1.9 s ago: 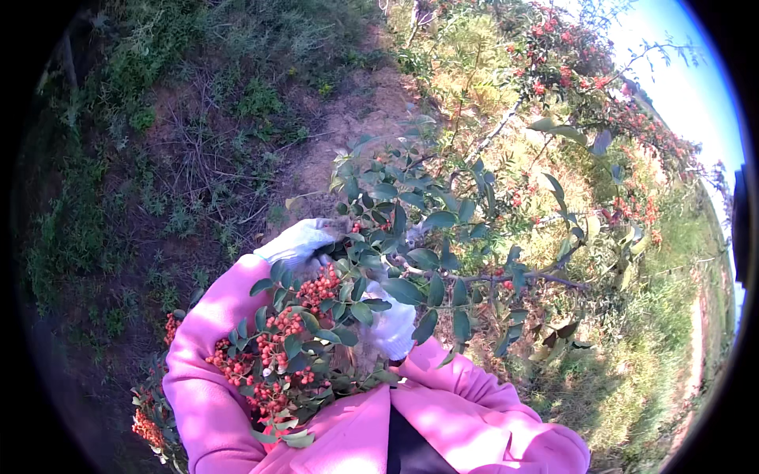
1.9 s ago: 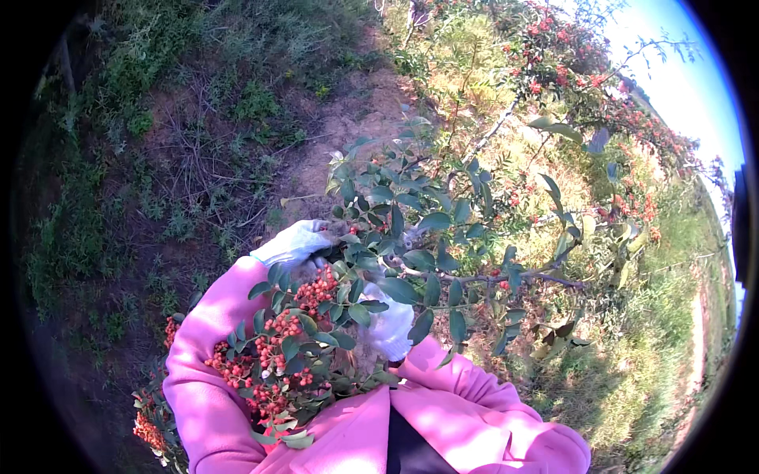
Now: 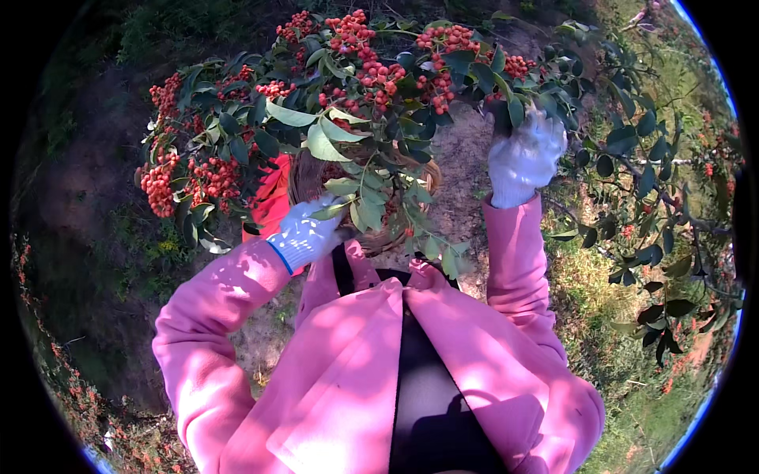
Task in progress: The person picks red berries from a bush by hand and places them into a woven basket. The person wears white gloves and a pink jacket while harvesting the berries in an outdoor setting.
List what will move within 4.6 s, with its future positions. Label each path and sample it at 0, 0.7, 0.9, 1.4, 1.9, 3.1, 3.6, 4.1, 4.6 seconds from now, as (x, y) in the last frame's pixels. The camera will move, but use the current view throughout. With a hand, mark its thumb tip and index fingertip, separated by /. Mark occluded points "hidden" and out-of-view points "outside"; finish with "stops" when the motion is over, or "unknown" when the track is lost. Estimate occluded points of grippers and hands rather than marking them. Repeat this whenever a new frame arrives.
leafy branch with red berries: (439, 73) (498, 124) (487, 123) (481, 131) (476, 129) (476, 144) (488, 134) (483, 137) (481, 129)
small sprig of red berries: hidden (560, 58) (560, 58) (528, 81) (462, 19) hidden hidden hidden hidden
left hand: (348, 237)/(341, 223) (522, 48)/(512, 19) (517, 40)/(494, 36) (509, 78)/(499, 75) (463, 29)/(459, 41) (483, 110)/(494, 115) (529, 87)/(511, 103) (537, 92)/(519, 103) (497, 103)/(509, 100)
right hand: (498, 114)/(526, 103) (489, 142)/(501, 117) (490, 153)/(504, 127) (483, 154)/(494, 129) (482, 154)/(492, 129) (473, 159)/(498, 132) (481, 143)/(502, 123) (473, 152)/(488, 129) (482, 144)/(495, 122)

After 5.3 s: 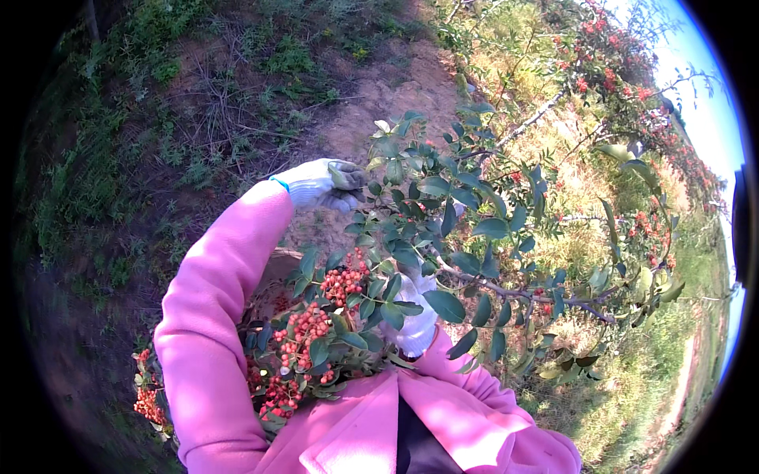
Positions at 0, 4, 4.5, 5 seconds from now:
right hand: (398, 288)/(391, 267) (376, 305)/(379, 284) stops

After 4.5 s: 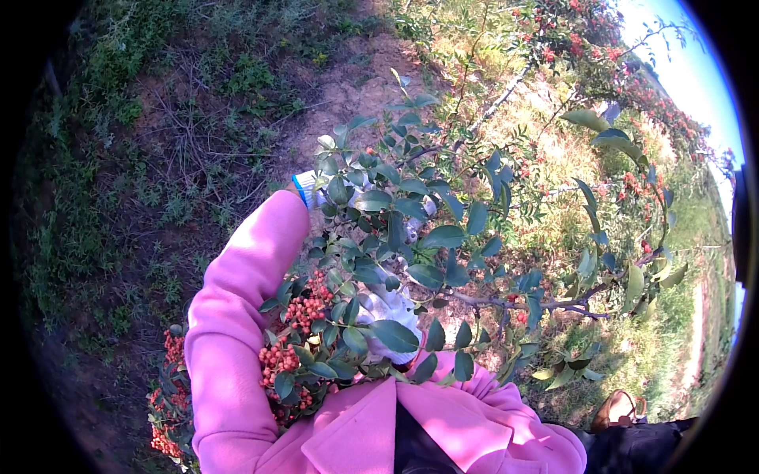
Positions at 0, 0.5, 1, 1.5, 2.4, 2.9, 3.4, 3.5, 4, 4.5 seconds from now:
leafy branch with red berries: (347, 293) (346, 292) (342, 290) (340, 288) (262, 218) (269, 237) (319, 259) (328, 269) (314, 275) (333, 263)
handful of red berries: hidden hidden hidden hidden (262, 234) (262, 234) (262, 234) (305, 254) (308, 257) (308, 265)
right hand: (359, 322)/(359, 300) (358, 320)/(359, 299) (357, 319)/(358, 298) (354, 305)/(355, 285) (313, 233)/(313, 210) (315, 245)/(319, 232) (327, 267)/(321, 250) (336, 277)/(329, 258) (339, 289)/(334, 276) (341, 273)/(337, 262)

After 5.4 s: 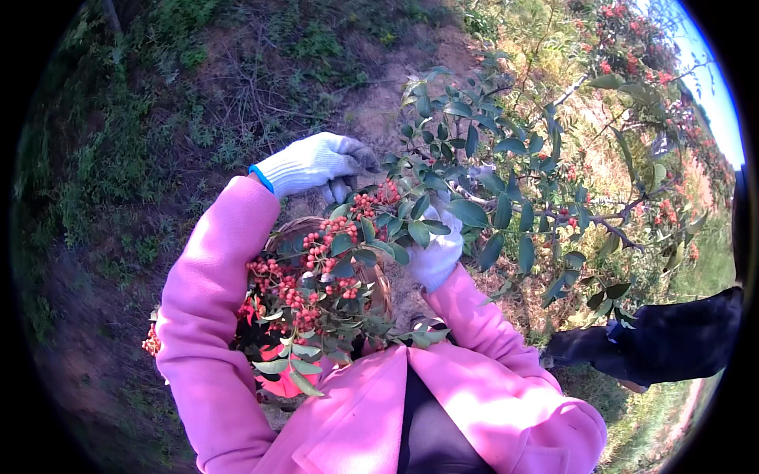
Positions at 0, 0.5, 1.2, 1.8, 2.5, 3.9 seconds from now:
leafy branch with red berries: (397, 216) (395, 217) (387, 222) (386, 226) (387, 210) (380, 206)
handful of red berries: (382, 193) (386, 177) hidden hidden hidden (257, 251)
left hand: (359, 166)/(370, 168) (394, 191)/(390, 186) (338, 186)/(332, 185) (387, 209)/(366, 205) (339, 203)/(360, 187) (276, 271)/(277, 239)
right hand: (398, 231)/(401, 210) (399, 231)/(401, 210) (396, 237)/(400, 214) (402, 228)/(403, 208) (402, 228)/(395, 200) (401, 210)/(403, 192)

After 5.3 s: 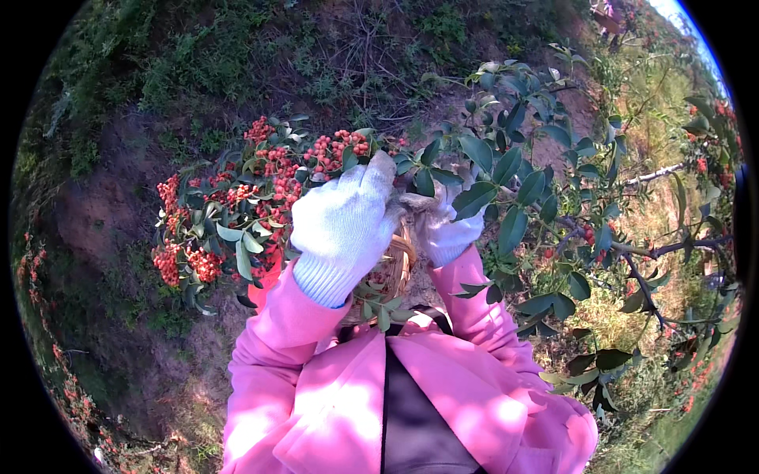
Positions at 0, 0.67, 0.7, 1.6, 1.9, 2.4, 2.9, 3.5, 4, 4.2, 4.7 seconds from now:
leafy branch with red berries: (406, 168) (408, 167) (408, 165) (412, 172) (408, 196) (406, 180) (417, 169) (412, 171) (423, 172) stops
left hand: (389, 205)/(380, 162) (390, 191)/(382, 163) (390, 191)/(383, 165) (395, 122)/(399, 113) (409, 180)/(388, 155) (405, 112)/(411, 118) (494, 209)/(503, 212) (523, 220)/(544, 264) (529, 233)/(551, 265) (527, 236)/(544, 259) (523, 259)/(533, 276)
right hand: (420, 197)/(436, 173) (425, 201)/(428, 185) (425, 201)/(428, 186) (414, 209)/(430, 182) (419, 213)/(423, 202) (416, 210)/(424, 198) (424, 214)/(437, 200) (455, 192)/(482, 176) (433, 194)/(454, 174) stops

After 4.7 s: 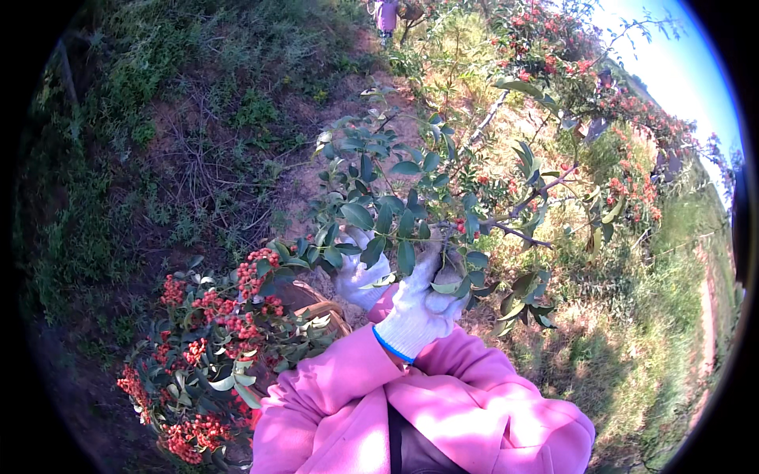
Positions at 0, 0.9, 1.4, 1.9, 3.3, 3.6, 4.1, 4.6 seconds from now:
leafy branch with red berries: (320, 249) (324, 252) (319, 253) (306, 256) (298, 241) (298, 241) (298, 241) (285, 214)
left hand: (433, 249)/(449, 254) (454, 225)/(495, 225) (458, 222)/(477, 228) (493, 291)/(507, 290) (303, 369)/(301, 360) (329, 361)/(295, 330) (327, 391)/(314, 370) (312, 397)/(301, 380)
right hand: (342, 254)/(347, 233) (330, 250)/(336, 228) (327, 255)/(333, 237) (336, 251)/(337, 231) outside/(308, 468) (348, 473)/(315, 469) (329, 271)/(318, 244) (308, 242)/(302, 210)

